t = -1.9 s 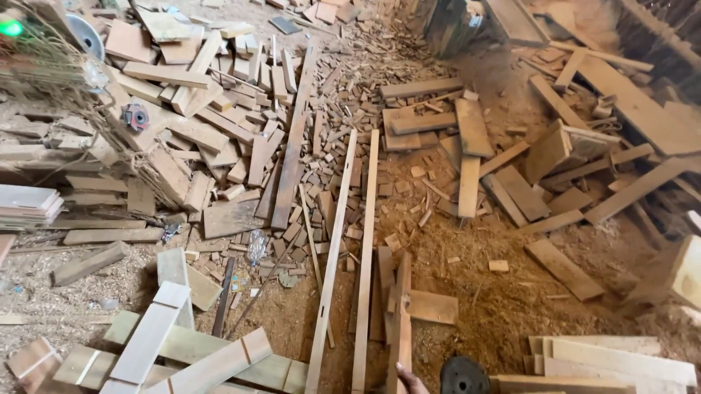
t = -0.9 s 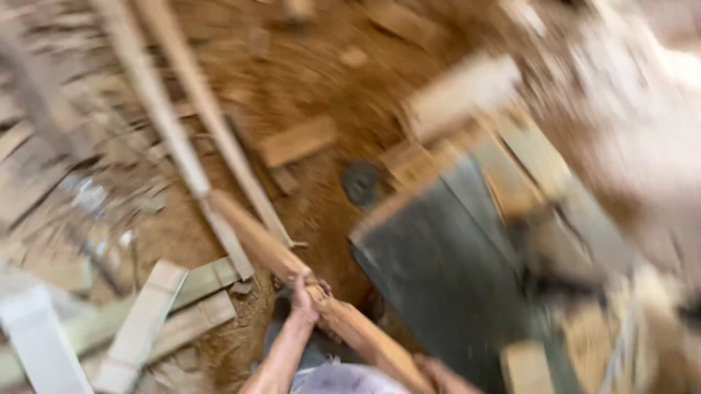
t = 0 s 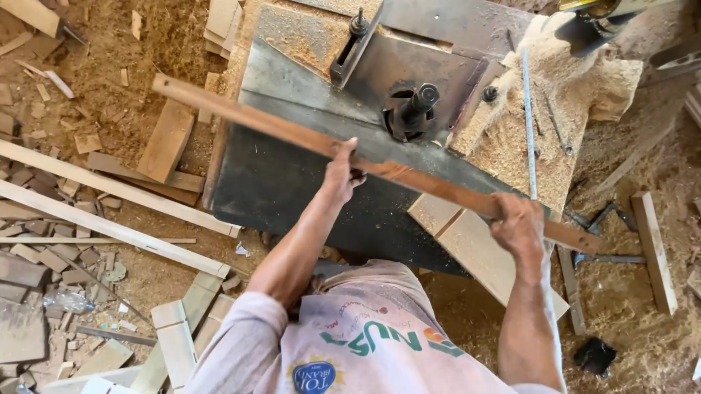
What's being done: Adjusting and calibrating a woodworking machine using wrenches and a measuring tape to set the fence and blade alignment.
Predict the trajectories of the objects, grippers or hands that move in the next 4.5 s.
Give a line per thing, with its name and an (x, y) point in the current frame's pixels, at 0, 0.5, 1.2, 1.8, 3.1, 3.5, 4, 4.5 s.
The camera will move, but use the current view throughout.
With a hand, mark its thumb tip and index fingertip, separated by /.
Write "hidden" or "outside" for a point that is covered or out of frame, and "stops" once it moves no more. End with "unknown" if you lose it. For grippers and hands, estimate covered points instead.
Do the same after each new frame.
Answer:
long notched wooden strip: (383, 170) (397, 154) (409, 132) (404, 129) (405, 128) (402, 125) stops
left hand: (356, 143)/(357, 155) (356, 151)/(343, 157) (364, 106)/(342, 109) (363, 110)/(338, 113) (367, 103)/(341, 106) stops
right hand: (493, 225)/(489, 202) (514, 209)/(509, 187) (501, 194)/(510, 176) (472, 168)/(495, 147) (426, 113)/(410, 84) (414, 108)/(422, 78) (412, 106)/(421, 79) (428, 112)/(409, 94)

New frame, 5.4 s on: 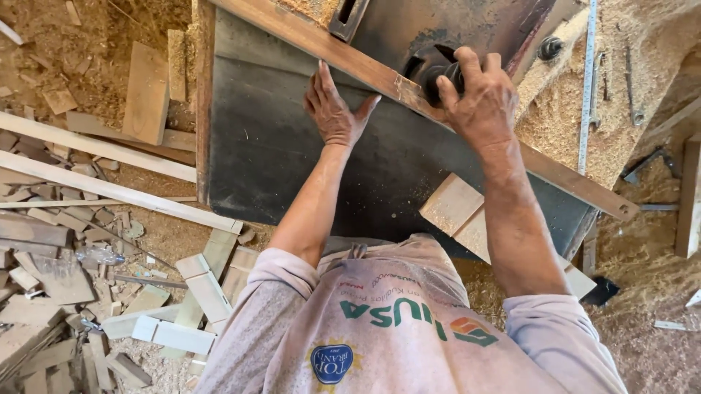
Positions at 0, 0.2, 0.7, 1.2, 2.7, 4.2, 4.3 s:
right hand: (444, 77)/(461, 55) (453, 88)/(449, 58) (456, 96)/(482, 46) (511, 173)/(546, 153) (442, 81)/(465, 68) (444, 94)/(463, 51) (441, 95)/(465, 51)

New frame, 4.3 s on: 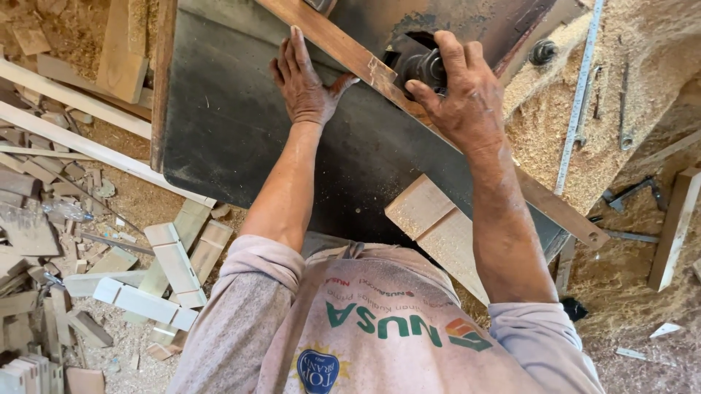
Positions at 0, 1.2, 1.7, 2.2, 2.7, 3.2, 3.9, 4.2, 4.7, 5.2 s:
long notched wooden strip: (400, 96) (380, 90) (392, 97) (402, 104) (404, 104) (402, 96) (396, 99) (400, 95) (404, 99) (401, 102)
large wrench with pipe handle: (624, 104) (617, 104) (619, 96) (664, 137) (551, 163) (552, 159) (546, 149) stops
silver combination wrench: (587, 107) (587, 107) (587, 107) (587, 107) hidden hidden (595, 95) (593, 92) (600, 91) (513, 71)
right hand: (409, 83)/(439, 34) (611, 158)/(625, 156) (614, 99)/(633, 99) (652, 141)/(646, 146) (553, 127)/(558, 120) (546, 127)/(556, 119) (564, 124)/(566, 127) (576, 122)/(582, 116) (594, 122)/(600, 110) (490, 85)/(495, 69)

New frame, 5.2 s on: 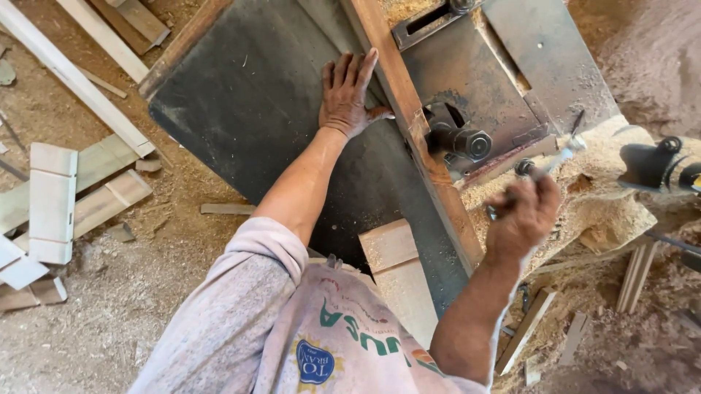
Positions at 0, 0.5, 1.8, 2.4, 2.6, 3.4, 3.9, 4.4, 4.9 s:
long notched wooden strip: (425, 155) (408, 125) (432, 153) (423, 146) (423, 142) (424, 141) (424, 139) (424, 147) (428, 147)
silver combination wrench: (537, 177) (447, 37) (425, 7) (500, 30) outside (442, 40) (460, 41) (579, 60) (479, 238)
left hand: (395, 113)/(371, 54) (387, 113)/(372, 50) (379, 111)/(372, 54) (388, 113)/(373, 49) (387, 112)/(373, 46) (389, 109)/(376, 45) (390, 109)/(376, 44) (397, 112)/(373, 55) (407, 112)/(385, 49)
right hand: (524, 180)/(530, 171) (444, 34)/(450, 28) outside (509, 24)/(519, 23) outside (430, 54)/(430, 44) (445, 76)/(446, 46) (552, 72)/(552, 63) (453, 235)/(483, 228)

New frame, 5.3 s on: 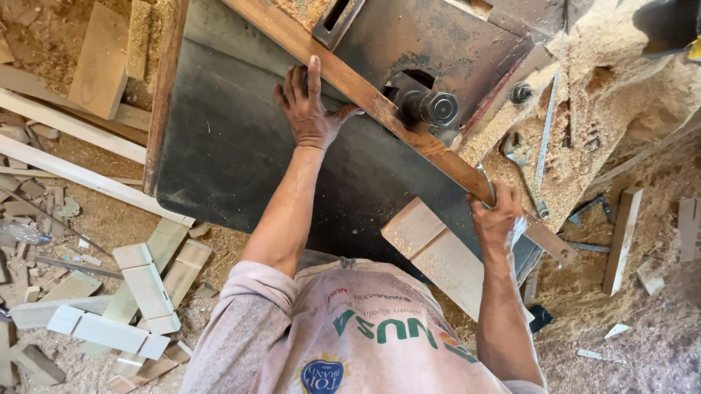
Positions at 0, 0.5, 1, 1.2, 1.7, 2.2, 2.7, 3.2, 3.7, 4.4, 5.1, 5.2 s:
long notched wooden strip: (403, 128) (404, 132) (402, 128) (400, 129) (401, 128) (398, 126) (394, 128) (364, 100) (394, 123) (413, 138) (395, 124) (395, 122)
silver combination wrench: (489, 188) (498, 176) (430, 103) (429, 110) (431, 112) (463, 110) (448, 44) (343, 11) outside (333, 3) outside outside
left hand: (365, 103)/(313, 61) (363, 101)/(310, 63) (365, 101)/(312, 63) (367, 100)/(313, 63) (366, 100)/(314, 63) (365, 102)/(312, 62) (360, 100)/(310, 62) (356, 103)/(309, 63) (323, 87)/(308, 68) (351, 99)/(312, 64) (357, 101)/(314, 57) (357, 102)/(314, 57)
right hand: (471, 192)/(491, 183) (462, 172)/(487, 162) (426, 106)/(448, 94) (433, 116)/(434, 89) (442, 124)/(425, 95) (446, 122)/(455, 96) (450, 53)/(436, 45) (344, 9)/(337, 6) outside outside outside outside

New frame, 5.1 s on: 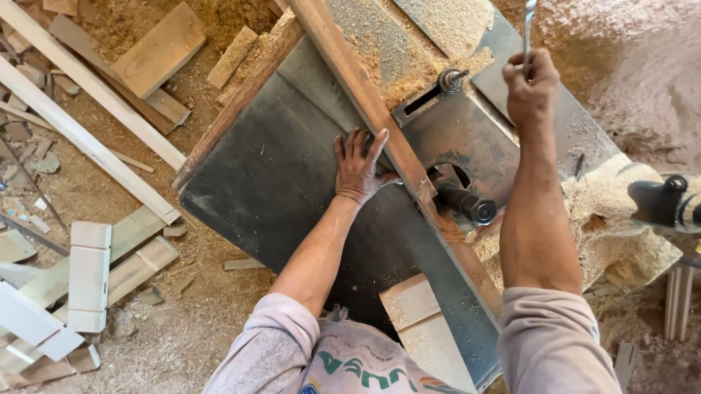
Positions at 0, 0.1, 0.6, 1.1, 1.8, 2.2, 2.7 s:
silver combination wrench: (527, 44) (518, 54) (494, 56) (478, 89) (546, 241) (503, 271) (472, 195)
right hand: (508, 71)/(510, 69) (509, 70)/(507, 72) (495, 67)/(489, 64) (483, 87)/(480, 96) (519, 237)/(528, 251) (486, 263)/(495, 267) (462, 202)/(481, 203)

